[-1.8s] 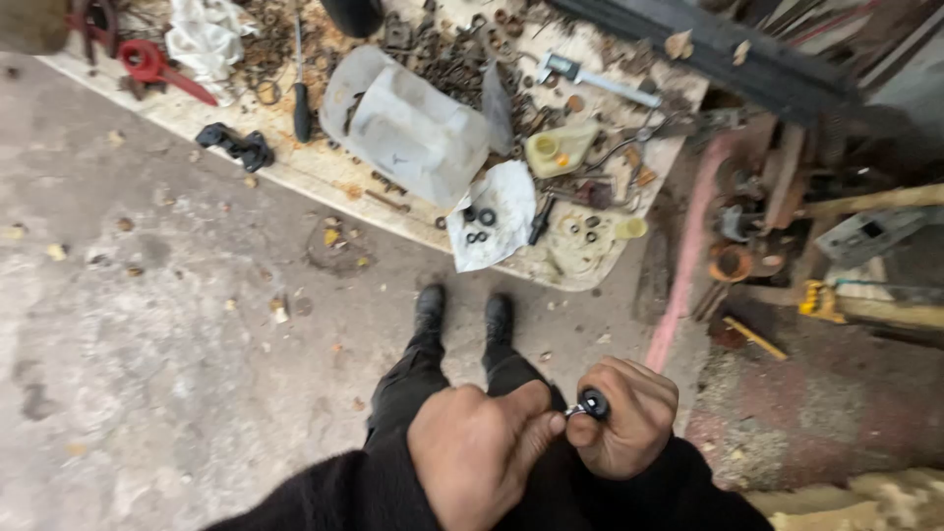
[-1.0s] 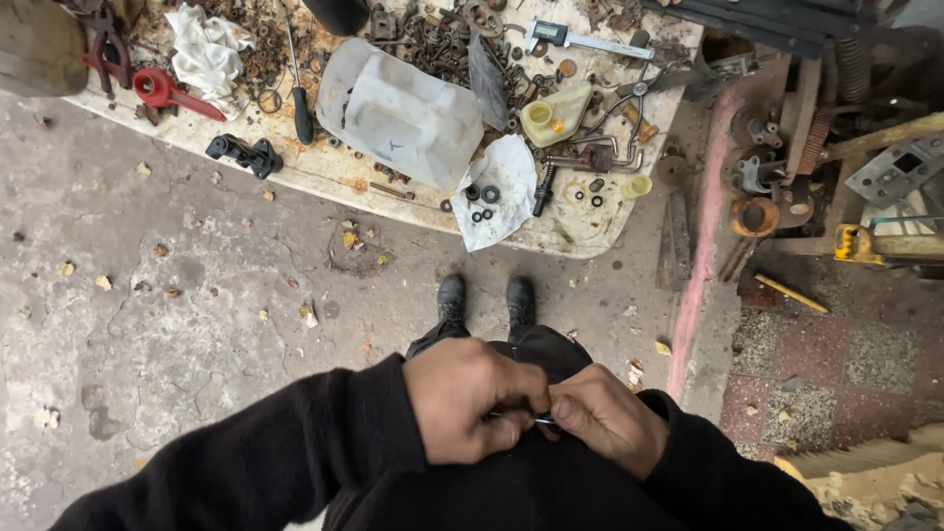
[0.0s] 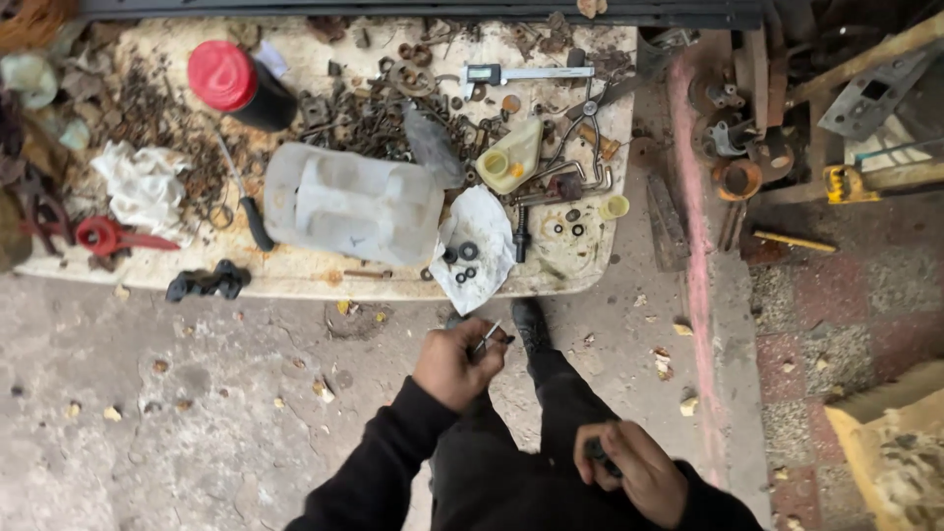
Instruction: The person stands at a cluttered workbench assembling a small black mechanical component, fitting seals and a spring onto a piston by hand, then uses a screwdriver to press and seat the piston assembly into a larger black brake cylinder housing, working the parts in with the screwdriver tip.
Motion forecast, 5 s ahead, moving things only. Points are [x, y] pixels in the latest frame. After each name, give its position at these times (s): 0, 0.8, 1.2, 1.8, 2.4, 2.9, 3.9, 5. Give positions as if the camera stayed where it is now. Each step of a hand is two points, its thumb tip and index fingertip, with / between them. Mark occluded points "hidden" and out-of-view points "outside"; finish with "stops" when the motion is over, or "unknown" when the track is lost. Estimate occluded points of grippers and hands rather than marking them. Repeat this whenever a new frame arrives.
black piston: [599, 453] [621, 452] [606, 418] [581, 366] [513, 367] [534, 379] [658, 355] [614, 359]
small screwdriver with black and orange handle: [484, 339] [540, 300] [559, 287] [495, 367] [277, 252] [293, 260] hidden [290, 250]
left hand: [500, 349]/[499, 340] [542, 284]/[540, 275] [556, 311]/[562, 316] [516, 394]/[517, 383] [298, 261]/[279, 246] [308, 263]/[282, 254] [574, 249]/[576, 226] [590, 358]/[593, 332]
right hand: [607, 425]/[594, 477] [638, 434]/[617, 472] [587, 407]/[586, 431] [553, 367]/[560, 379] [493, 361]/[493, 365] [519, 378]/[527, 372] [658, 355]/[647, 357] [624, 343]/[598, 342]

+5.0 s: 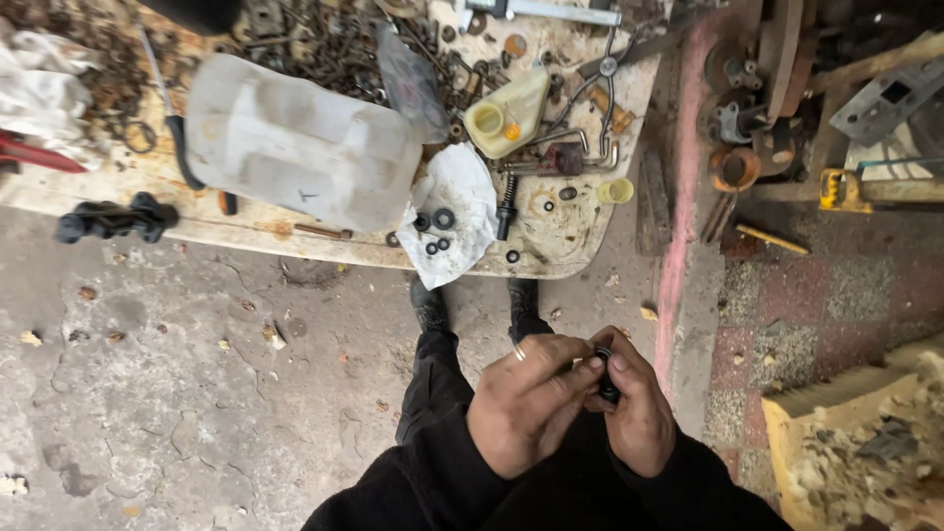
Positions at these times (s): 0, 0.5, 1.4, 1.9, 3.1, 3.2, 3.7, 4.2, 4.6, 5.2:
black piston: [605, 375] [613, 462] outside outside outside outside outside outside outside outside
black rubber seal ring: hidden [605, 479] outside outside outside outside outside outside outside outside
left hand: [587, 393]/[597, 366] [603, 525]/[601, 491] outside outside outside outside outside outside outside outside
right hand: [620, 359]/[588, 352] [644, 463]/[594, 436] outside outside/[668, 526] outside outside outside outside outside outside

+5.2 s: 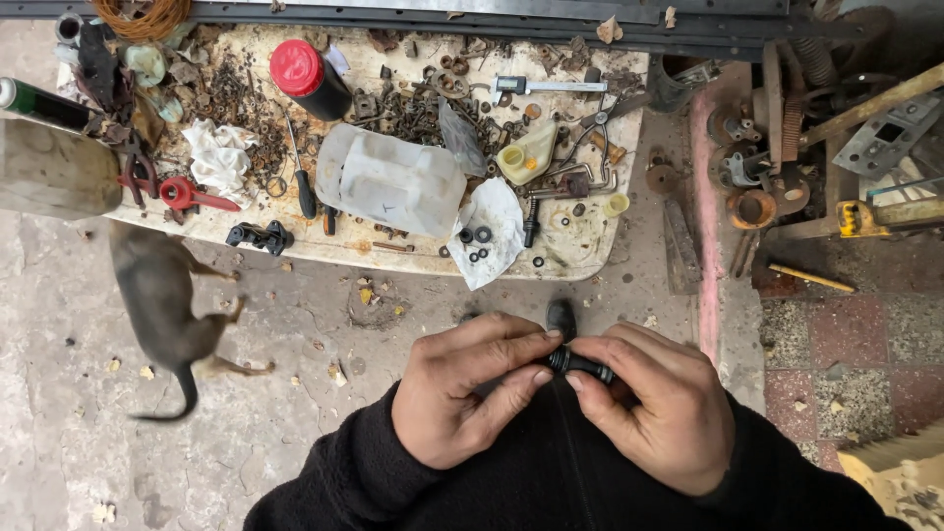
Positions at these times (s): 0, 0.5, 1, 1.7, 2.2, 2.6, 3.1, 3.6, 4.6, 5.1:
left hand: [541, 378]/[553, 340] [538, 384]/[547, 345] [536, 380]/[542, 344] [550, 381]/[551, 350] [526, 372]/[533, 343] [555, 396]/[562, 356] [557, 393]/[558, 362] [553, 392]/[556, 361] [550, 395]/[563, 351] [549, 398]/[554, 355]
right hand: [573, 376]/[582, 347] [569, 379]/[574, 347] [565, 374]/[566, 343] [574, 369]/[579, 342] [584, 377]/[598, 358] [581, 385]/[596, 361] [580, 383]/[594, 364] [580, 382]/[591, 363] [594, 379]/[581, 356] [594, 383]/[595, 355]

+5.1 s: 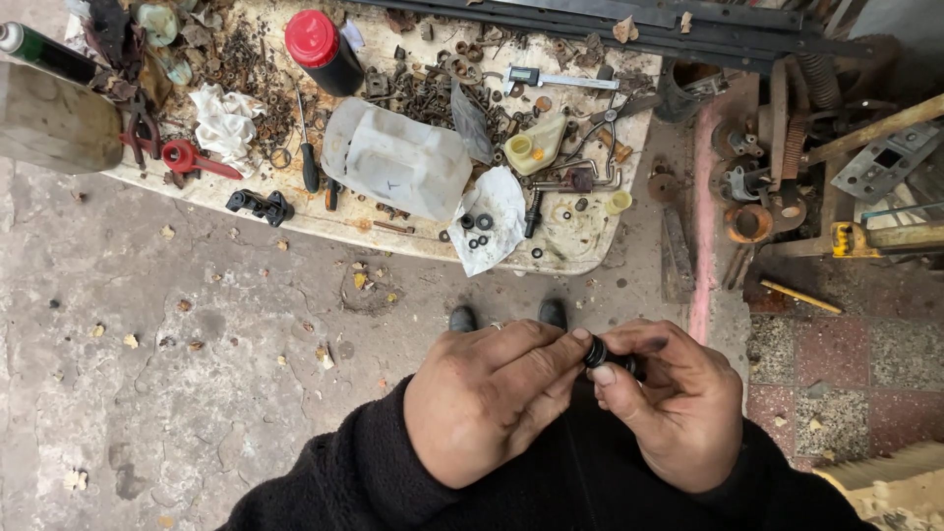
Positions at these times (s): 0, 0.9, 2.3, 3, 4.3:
black piston: [609, 357] [610, 354] [591, 358] [593, 365] [592, 370]
left hand: [571, 385]/[581, 342] [576, 372]/[584, 336] [585, 379]/[600, 336] [583, 385]/[594, 336] [574, 395]/[585, 347]
right hand: [609, 375]/[613, 347] [605, 370]/[617, 337] [613, 371]/[601, 360] [609, 379]/[605, 360] [606, 371]/[589, 360]

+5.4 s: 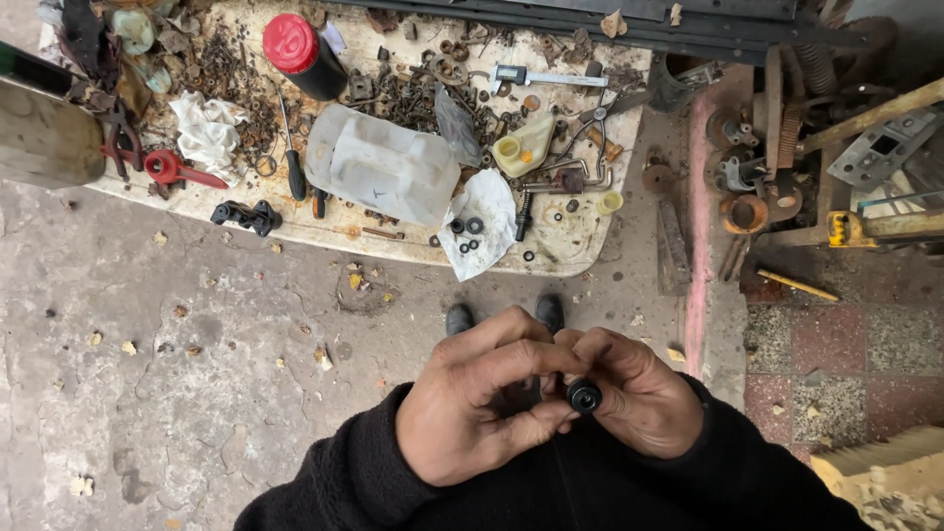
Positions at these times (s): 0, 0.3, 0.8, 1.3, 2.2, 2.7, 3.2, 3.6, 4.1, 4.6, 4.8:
black piston: [583, 395] [577, 388] [583, 385] [581, 378] [581, 371] [577, 374] [569, 383] [563, 363] [531, 332] [495, 304] [497, 307]
left hand: [570, 415]/[577, 368] [566, 408]/[574, 365] [573, 409]/[578, 366] [568, 399]/[570, 360] [556, 391]/[562, 355] [565, 403]/[568, 362] [555, 419]/[551, 391] [517, 349]/[525, 338] [513, 343]/[518, 325] [480, 315]/[480, 301] [484, 316]/[484, 303]
right hand: [589, 393]/[574, 383] [590, 384]/[568, 372] [592, 380]/[572, 362] [591, 376]/[575, 360] [585, 373]/[585, 349] [581, 373]/[584, 350] [569, 400]/[560, 381] [558, 375]/[558, 357] [549, 353]/[556, 304] [558, 223]/[570, 215] [559, 215]/[570, 211]

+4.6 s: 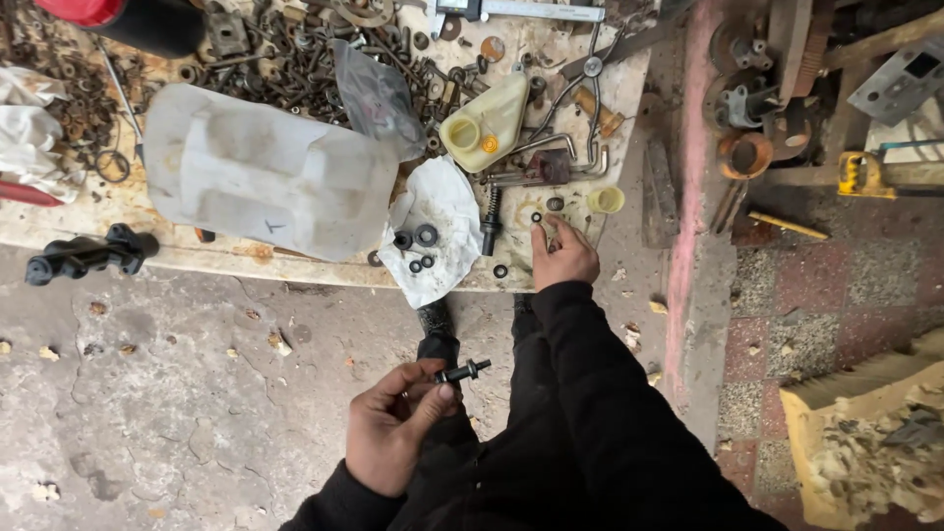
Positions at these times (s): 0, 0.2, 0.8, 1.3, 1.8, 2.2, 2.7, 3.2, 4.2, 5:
black piston: [462, 372] [464, 367] [487, 325] [513, 322] [511, 327] [504, 344] [502, 351] [498, 350] [486, 347] [506, 360]
small thin washer: [535, 217] [536, 210] [543, 255] [547, 311] hidden hidden hidden hidden hidden hidden
metal coil spring: [522, 263] [522, 263] [522, 263] [522, 263] [522, 263] [522, 263] [522, 263] [522, 263] [557, 306] [564, 375]
left hand: [444, 392]/[442, 365] [449, 384]/[447, 360] [475, 341]/[471, 320] [496, 345]/[491, 318] [486, 345]/[491, 316] [476, 355]/[486, 325] [483, 352]/[508, 334] [475, 348]/[500, 333] [457, 351]/[479, 328] [475, 365]/[496, 342]
right hand: [533, 230]/[548, 218] [534, 217]/[546, 211] [540, 266]/[551, 258] [554, 324]/[564, 315] [547, 342]/[556, 319] [526, 367]/[528, 336] [517, 379]/[521, 340] [541, 318]/[556, 281] [576, 314]/[565, 288] [539, 395]/[544, 344]

